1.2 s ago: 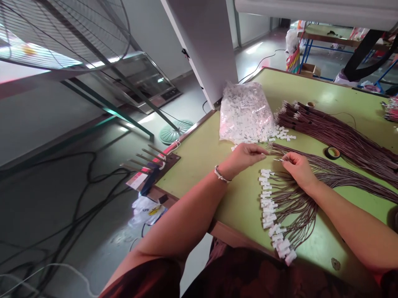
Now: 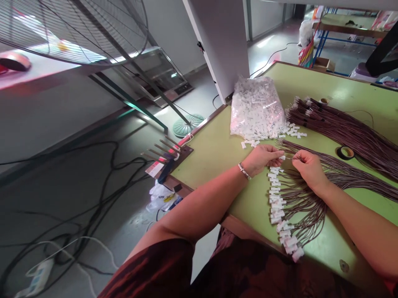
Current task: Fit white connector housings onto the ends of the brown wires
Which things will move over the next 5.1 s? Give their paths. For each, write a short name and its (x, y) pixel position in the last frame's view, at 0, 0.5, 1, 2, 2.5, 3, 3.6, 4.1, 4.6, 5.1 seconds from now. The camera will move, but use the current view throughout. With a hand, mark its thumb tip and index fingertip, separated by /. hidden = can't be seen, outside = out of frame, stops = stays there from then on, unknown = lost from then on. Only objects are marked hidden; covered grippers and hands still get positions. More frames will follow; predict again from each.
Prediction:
white connector housing: (283, 157) (286, 159) (287, 159) (274, 172) (274, 172) (274, 172) (274, 172) hidden hidden hidden
white connector housing: hidden hidden hidden (259, 144) (284, 157) (285, 156) (284, 155) (286, 159) (287, 160) (289, 162)
left hand: (286, 153)/(281, 157) (290, 155)/(285, 158) (291, 159)/(286, 159) (259, 148)/(259, 146) (283, 155)/(282, 154) (286, 161)/(288, 154) (284, 155)/(286, 155) (286, 159)/(288, 158) (289, 160)/(286, 160) (292, 163)/(287, 162)

